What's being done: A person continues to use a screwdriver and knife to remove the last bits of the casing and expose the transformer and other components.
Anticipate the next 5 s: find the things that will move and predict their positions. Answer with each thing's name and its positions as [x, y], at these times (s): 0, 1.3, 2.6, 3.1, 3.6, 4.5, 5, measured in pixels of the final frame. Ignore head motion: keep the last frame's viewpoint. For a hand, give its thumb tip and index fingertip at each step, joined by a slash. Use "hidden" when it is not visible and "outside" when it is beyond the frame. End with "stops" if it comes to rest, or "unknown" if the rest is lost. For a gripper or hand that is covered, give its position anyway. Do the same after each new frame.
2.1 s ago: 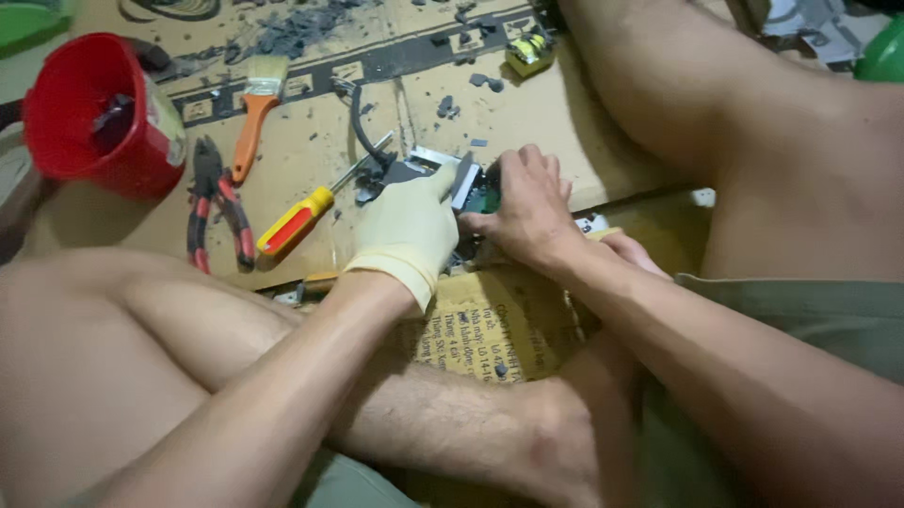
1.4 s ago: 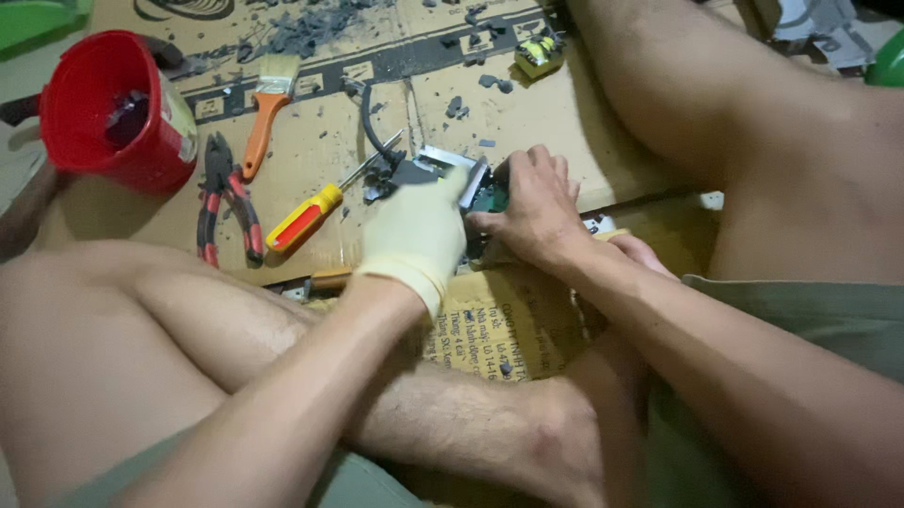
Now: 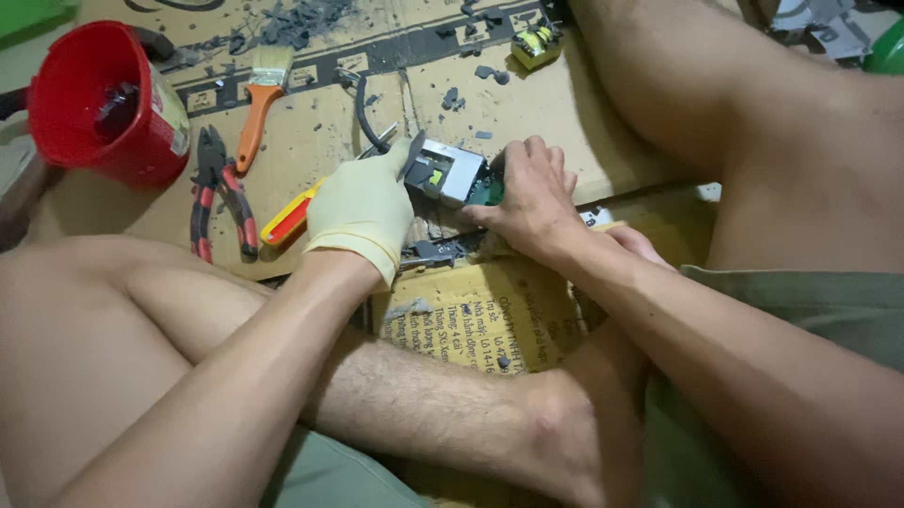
green circuit board assembly with metal casing and cable: [463, 178] [461, 177] [466, 183] [456, 186] [450, 188] [478, 163] [449, 175]
yellow-handled knife: [411, 158] [382, 144] [441, 172] [412, 170] [418, 189] [280, 253] [336, 252]
wooden-handled screwdriver: [410, 258] [410, 258] [410, 258] [410, 258] [410, 258] [410, 258] [376, 272]
left hand: [387, 183]/[410, 148] [382, 197]/[408, 152] [427, 184]/[454, 154] [401, 176]/[390, 192] [424, 191]/[408, 212] [285, 172]/[274, 157] [374, 284]/[374, 261]
right hand: [472, 218]/[499, 179] [470, 216]/[496, 180] [462, 218]/[499, 177] [456, 213]/[494, 183] [453, 221]/[491, 190] [492, 193]/[525, 172] [472, 195]/[486, 163]

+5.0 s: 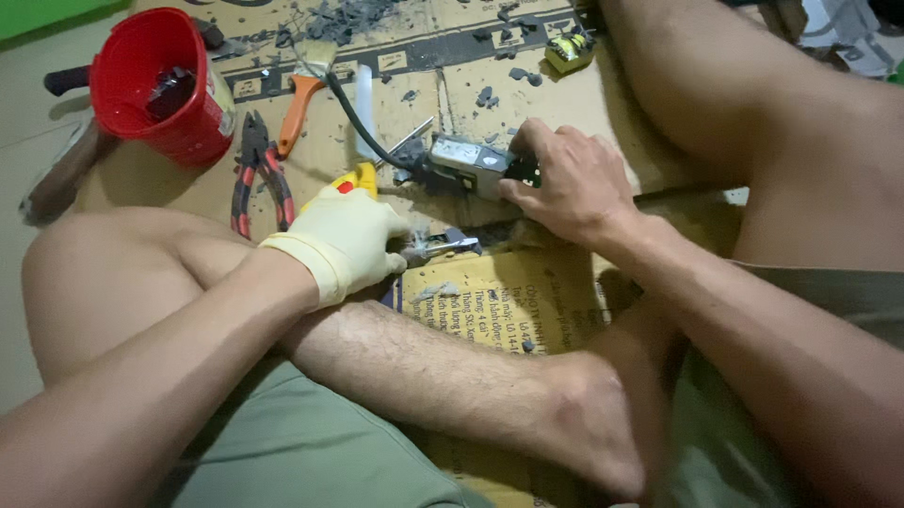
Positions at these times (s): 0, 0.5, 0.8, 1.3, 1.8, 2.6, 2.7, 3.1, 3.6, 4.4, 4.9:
green circuit board assembly with metal casing and cable: [483, 167] [488, 161] [507, 168] [487, 139] [489, 137] [479, 135] [478, 135] [476, 136] [467, 134] stops
wooden-handled screwdriver: [412, 251] [404, 124] [436, 124] [457, 153] hidden hidden hidden hidden hidden hidden hidden
left hand: [404, 267]/[404, 247] [421, 155]/[410, 161] [445, 143]/[422, 128] [469, 172]/[455, 187] [464, 161]/[466, 172] [432, 106]/[403, 120] [437, 126]/[417, 141] [459, 149]/[460, 162] [464, 181]/[454, 190] [446, 145]/[445, 151] [452, 169]/[447, 181]
right hand: [504, 187]/[519, 157] [510, 189]/[528, 136] [478, 215]/[497, 222] [472, 176]/[507, 163] [473, 174]/[500, 156] [456, 158]/[482, 147] [450, 175]/[479, 158] [457, 177]/[490, 149] [456, 171]/[488, 143] [437, 172]/[485, 149] [444, 167]/[481, 144]

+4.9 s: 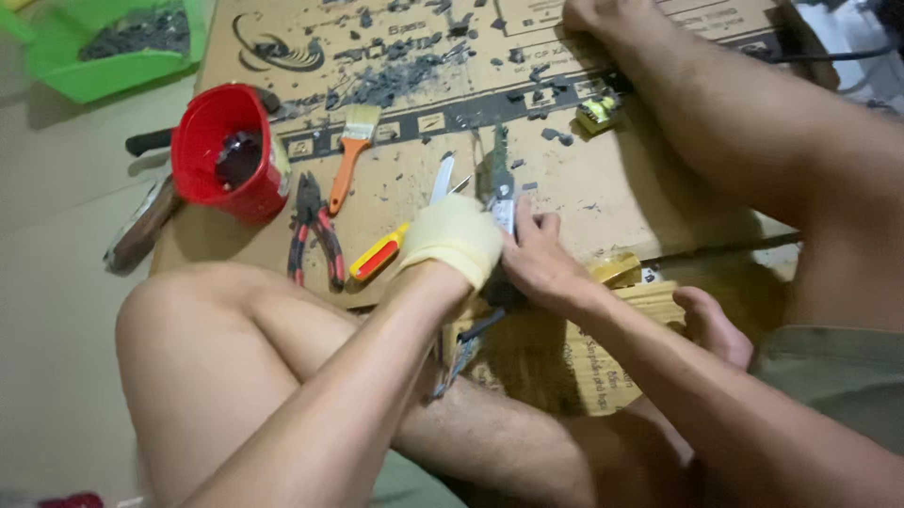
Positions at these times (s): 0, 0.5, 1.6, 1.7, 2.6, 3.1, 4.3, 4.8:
green circuit board assembly with metal casing and cable: [501, 198] [501, 189] [488, 186] [489, 187] [496, 180] [525, 191] [510, 211] [505, 220]
left hand: [489, 227]/[484, 235] [491, 214]/[492, 214] [462, 225]/[456, 228] [462, 226]/[458, 228] [486, 214]/[472, 223] [507, 186]/[504, 193] [501, 200]/[478, 203] [489, 214]/[484, 217]
right hand: [483, 232]/[517, 203] [480, 244]/[514, 201] [469, 241]/[500, 197] [469, 239]/[501, 197] [492, 223]/[519, 184] [525, 227]/[524, 187] [528, 249]/[526, 201] [524, 257]/[517, 206]

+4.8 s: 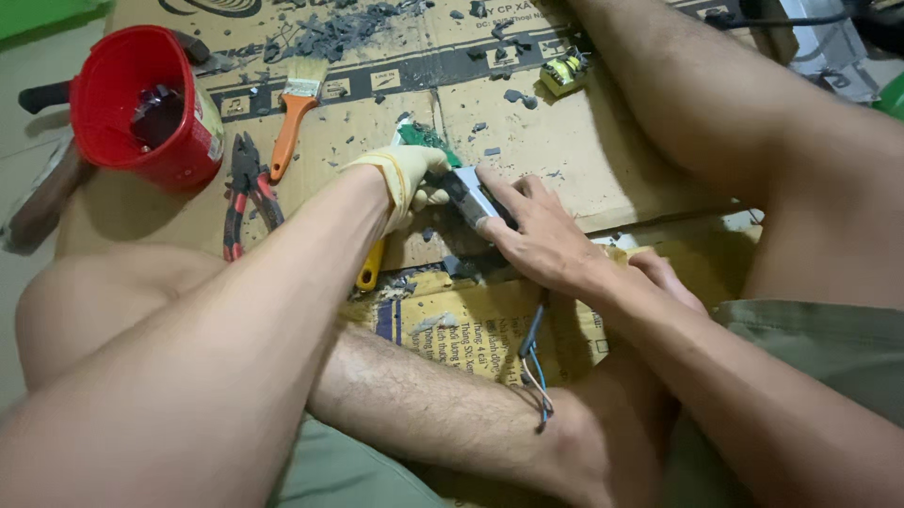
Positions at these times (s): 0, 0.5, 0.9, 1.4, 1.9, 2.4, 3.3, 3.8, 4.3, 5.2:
green circuit board assembly with metal casing and cable: [463, 189] [470, 179] [494, 158] [508, 164] [513, 179] [496, 161] [480, 160] [495, 173] [483, 155] [498, 167]
left hand: [447, 184]/[443, 188] [426, 140]/[418, 180] [455, 161]/[460, 164] [473, 164]/[462, 170] [476, 165]/[458, 161] [482, 194]/[461, 188] [482, 178]/[478, 192] [493, 193]/[489, 211] [498, 182]/[485, 192] [474, 169]/[469, 156]
right hand: [483, 228]/[476, 174] [500, 205]/[488, 177] [495, 191]/[520, 182] [493, 193]/[513, 191] [497, 198]/[515, 189] [497, 198]/[512, 186] [503, 212]/[510, 188] [492, 210]/[510, 188] [503, 209]/[514, 184] [492, 203]/[511, 185]

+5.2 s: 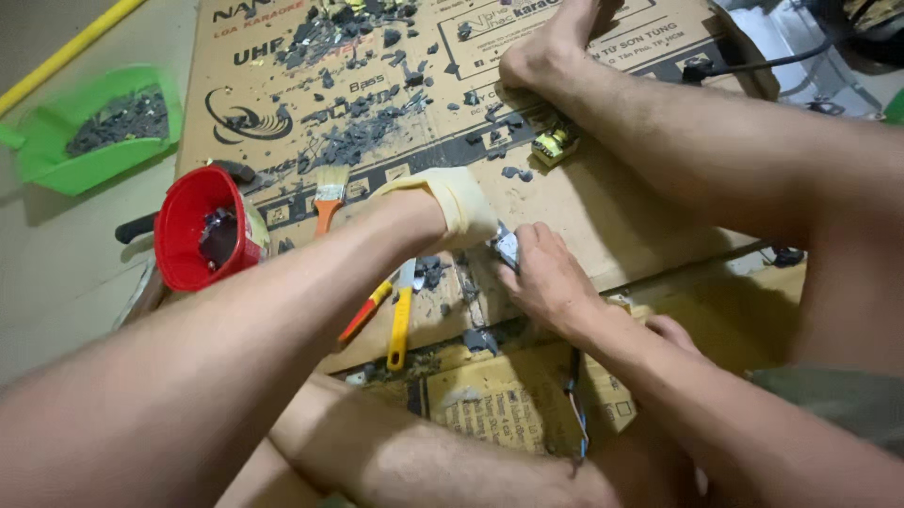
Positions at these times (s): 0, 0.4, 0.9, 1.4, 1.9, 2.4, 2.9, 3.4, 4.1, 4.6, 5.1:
green circuit board assembly with metal casing and cable: [506, 244] [507, 251] [489, 235] [503, 242] [490, 232] [498, 240] [498, 244] [501, 243] [498, 238] [478, 260] [467, 278]
left hand: [482, 252]/[478, 238] [492, 251]/[481, 248] [505, 280]/[502, 292] [503, 235]/[498, 249] [501, 276]/[500, 288] [493, 274]/[498, 270] [465, 261]/[466, 278] [491, 262]/[476, 256] [500, 276]/[492, 277] [406, 322]/[406, 319] [424, 329]/[424, 318]
right hand: [504, 277]/[520, 258] [506, 287]/[519, 264] [515, 284]/[524, 258] [503, 281]/[522, 261] [505, 278]/[522, 257] [504, 280]/[522, 262] [505, 286]/[524, 267] [505, 287]/[522, 266] [512, 281]/[529, 259] [489, 300]/[511, 279] [479, 319]/[515, 276]

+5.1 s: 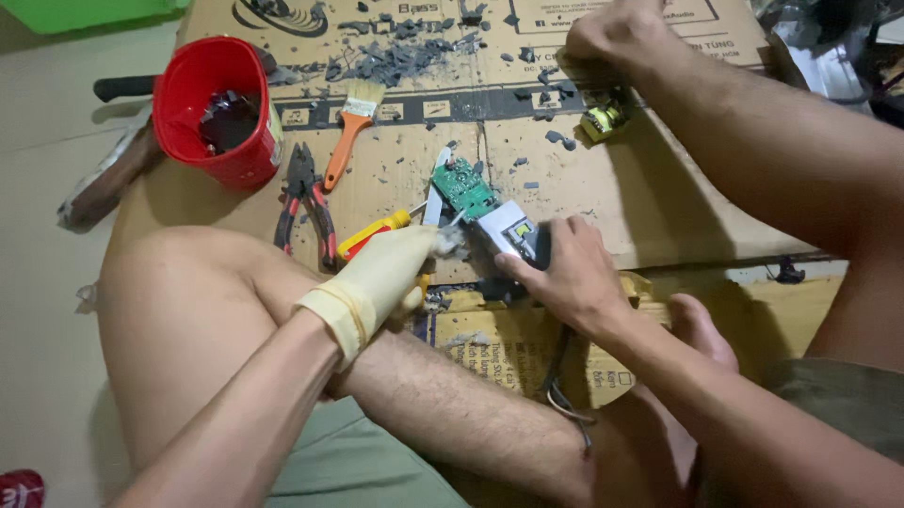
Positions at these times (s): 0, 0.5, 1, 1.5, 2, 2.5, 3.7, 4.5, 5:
green circuit board assembly with metal casing and cable: [497, 220] [499, 216] [495, 219] [495, 219] [492, 212] [495, 213] [503, 219] [524, 188] [519, 206]
wooden-handled screwdriver: [444, 240] [489, 256] [449, 264] [447, 247] [448, 233] [438, 228] [468, 242] [439, 227] hidden
left hand: [453, 256]/[448, 248] [499, 251]/[484, 280] [455, 217]/[446, 269] [445, 239]/[448, 270] [441, 232]/[447, 253] [452, 241]/[451, 231] [463, 248]/[464, 242] [431, 219]/[436, 219] [414, 219]/[422, 213]
right hand: [505, 261]/[545, 229] [525, 247]/[528, 207] [459, 244]/[458, 265] [453, 235]/[446, 251] [485, 215]/[523, 209] [497, 276]/[542, 232] [515, 267]/[532, 227] [530, 246]/[553, 193] [545, 263]/[557, 205]

